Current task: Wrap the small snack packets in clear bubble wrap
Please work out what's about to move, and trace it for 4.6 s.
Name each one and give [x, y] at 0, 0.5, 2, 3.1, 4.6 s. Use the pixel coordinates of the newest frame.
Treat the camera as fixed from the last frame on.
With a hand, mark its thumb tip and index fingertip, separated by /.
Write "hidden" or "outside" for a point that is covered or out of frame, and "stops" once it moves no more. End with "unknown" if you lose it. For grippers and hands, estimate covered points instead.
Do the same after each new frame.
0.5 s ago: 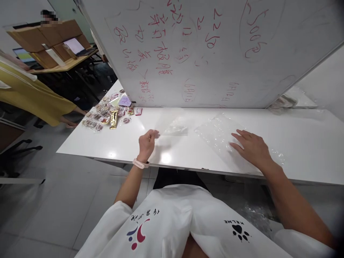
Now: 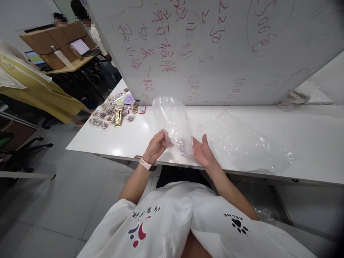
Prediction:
clear bubble wrap sheet: [174, 126] [185, 137] [185, 137] [185, 137] [176, 137]
long gold snack packet: [118, 118] [118, 118] [190, 145] [188, 141] [177, 141]
left hand: [165, 129]/[166, 137] [143, 133]/[141, 129] [180, 146]/[184, 138] [181, 145]/[182, 136] [159, 146]/[154, 142]
right hand: [205, 133]/[187, 134] [205, 135]/[211, 123] [206, 133]/[201, 128] [236, 144]/[238, 138] [177, 142]/[174, 136]

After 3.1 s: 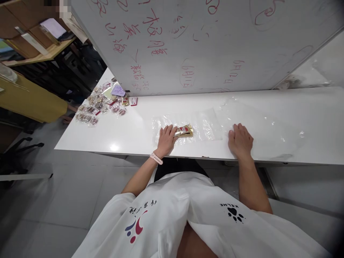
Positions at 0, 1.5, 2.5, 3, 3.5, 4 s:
clear bubble wrap sheet: [185, 129] [171, 129] [177, 130] [178, 130] [180, 131] [182, 130]
long gold snack packet: [183, 132] [171, 133] [178, 134] stops
left hand: [176, 136]/[177, 128] [154, 139]/[149, 135] [180, 150]/[180, 131] [177, 147]/[181, 133] [178, 129]/[172, 132] [178, 128]/[173, 128]
right hand: [232, 132]/[234, 125] [173, 134]/[169, 127] [190, 145]/[181, 132] [192, 139]/[181, 133] [186, 128]/[188, 127] [183, 131]/[184, 118]

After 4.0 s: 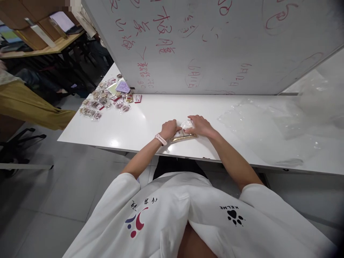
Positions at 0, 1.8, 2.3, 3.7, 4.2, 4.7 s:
clear bubble wrap sheet: [184, 130] [291, 94] [287, 95] stops
clear bubble wrap sheet: [263, 132] [263, 132] [261, 127] hidden [182, 133] [182, 133]
round dark red snack packet: hidden [134, 102] [134, 102] hidden hidden [190, 135]
left hand: [181, 128]/[176, 127] [171, 136]/[172, 133] [171, 136]/[173, 134] [141, 120]/[138, 115] [137, 119]/[132, 116] [189, 141]/[192, 129]
right hand: [186, 131]/[187, 118] [291, 91]/[301, 92] [257, 120]/[259, 111] unknown

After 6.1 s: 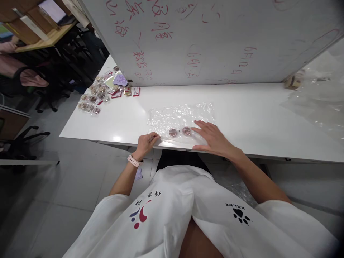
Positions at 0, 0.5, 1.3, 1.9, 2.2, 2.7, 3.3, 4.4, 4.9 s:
clear bubble wrap sheet: [182, 125] [180, 123] [179, 122] [179, 119] [181, 126] [183, 128] [182, 126] [188, 121] [194, 123]
left hand: [159, 136]/[158, 139] [155, 130]/[156, 131] [177, 131]/[178, 131] [172, 133]/[173, 128] [172, 129]/[167, 131] [174, 137]/[176, 131] [169, 125]/[175, 117] [180, 118]/[182, 119] [189, 121]/[192, 123]
right hand: [192, 148]/[190, 130] [182, 132]/[188, 132] [203, 123]/[202, 125] [191, 127]/[189, 127] [192, 128]/[195, 131] [189, 138]/[186, 131] [195, 123]/[188, 122] [188, 124]/[189, 118] [200, 126]/[205, 114]

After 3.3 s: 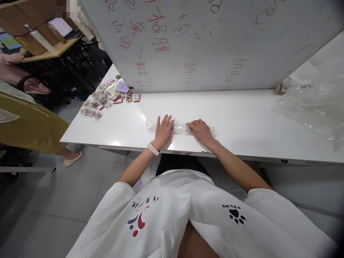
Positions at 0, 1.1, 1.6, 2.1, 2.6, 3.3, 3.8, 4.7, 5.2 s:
clear bubble wrap sheet: [181, 129] [187, 124] [192, 125] [210, 138] [213, 138] [312, 91] [298, 108] [294, 89] [292, 81]
left hand: [168, 128]/[174, 121] [179, 121]/[181, 122] [187, 123]/[190, 126] [205, 141]/[200, 144] [209, 139]/[205, 137] [189, 135]/[189, 130] [189, 136]/[194, 132] stops
right hand: [193, 126]/[187, 125] [186, 127]/[188, 122] [198, 128]/[203, 117] [206, 138]/[207, 135] [211, 142]/[209, 141] [321, 82]/[322, 83] [298, 110]/[308, 114] unknown

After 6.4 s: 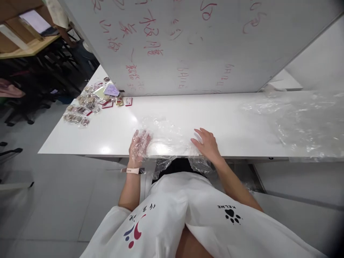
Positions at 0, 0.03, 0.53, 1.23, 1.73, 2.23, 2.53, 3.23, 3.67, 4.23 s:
large clear bubble wrap sheet: [169, 143] [171, 145] [166, 144] [181, 140] [189, 135] stops
round tan snack packet: hidden hidden hidden hidden hidden hidden hidden [122, 116] [138, 118] [138, 118]
red-edged white snack packet: [107, 104] [107, 104] [107, 104] [107, 104] [107, 104] [107, 104] [107, 104] [118, 114] [126, 121] [129, 121]
left hand: [140, 137]/[139, 131] [139, 136]/[139, 130] [139, 134]/[138, 124] [143, 133]/[141, 120] [130, 118]/[127, 110] [122, 113]/[117, 110] [111, 109]/[102, 102] [123, 126]/[120, 118] [125, 127]/[122, 122] [124, 117]/[118, 116]
right hand: [193, 139]/[192, 131] [193, 140]/[192, 133] [198, 122]/[181, 139] [207, 121]/[208, 126] [183, 127]/[180, 120] [179, 131]/[176, 125] [179, 131]/[175, 124] [179, 132]/[176, 125] [180, 132]/[177, 126] [183, 135]/[180, 129]

